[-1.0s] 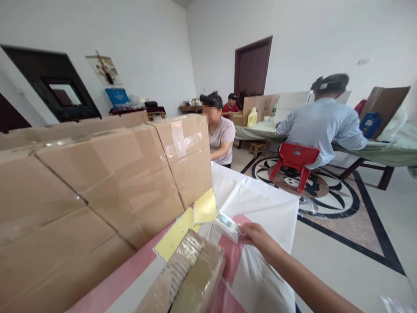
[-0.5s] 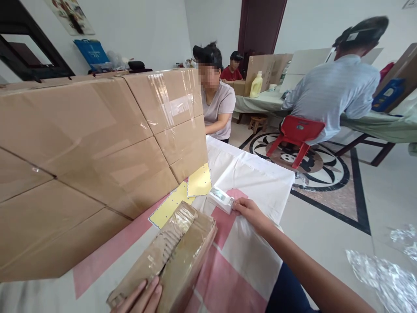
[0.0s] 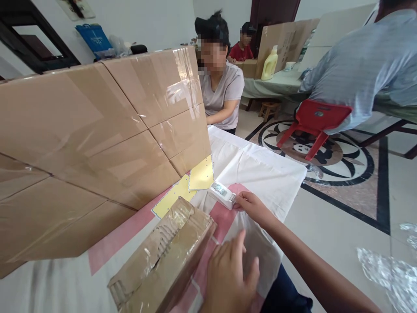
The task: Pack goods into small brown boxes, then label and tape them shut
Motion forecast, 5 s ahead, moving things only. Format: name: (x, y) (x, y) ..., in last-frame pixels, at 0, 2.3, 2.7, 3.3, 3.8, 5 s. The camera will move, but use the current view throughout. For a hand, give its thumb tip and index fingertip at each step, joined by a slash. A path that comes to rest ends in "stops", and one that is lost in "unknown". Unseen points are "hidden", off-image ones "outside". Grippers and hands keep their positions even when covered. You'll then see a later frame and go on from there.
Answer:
left hand: (250, 258)/(244, 231) (227, 207)/(232, 196) (233, 217)/(236, 199) (228, 217)/(236, 199) (231, 215)/(236, 197) (241, 222)/(242, 205)
right hand: (233, 199)/(239, 205) (235, 201)/(235, 207) (239, 201)/(238, 209) (239, 201)/(239, 208) (238, 200)/(238, 206) (254, 227)/(248, 226)

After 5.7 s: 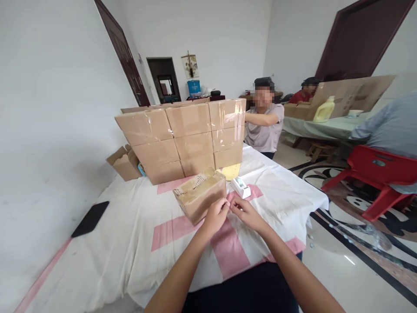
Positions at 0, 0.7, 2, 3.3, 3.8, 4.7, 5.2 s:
tape-covered brown box: (200, 195) (203, 191) (194, 203) (192, 200) (191, 207) (271, 154) (238, 150)
strip of clear tape: (230, 203) (203, 188) (203, 184) hidden hidden hidden hidden
left hand: (229, 203)/(229, 211) (201, 191)/(200, 198) (204, 188)/(195, 188) (165, 185)/(167, 183) (161, 219)/(160, 213) (161, 216)/(158, 214) (157, 214)/(156, 213)
right hand: (229, 205)/(233, 211) (221, 180)/(219, 168) (213, 192)/(213, 175) (207, 207)/(210, 180) (205, 214)/(208, 181) (260, 168)/(274, 154) (232, 171)/(236, 174)

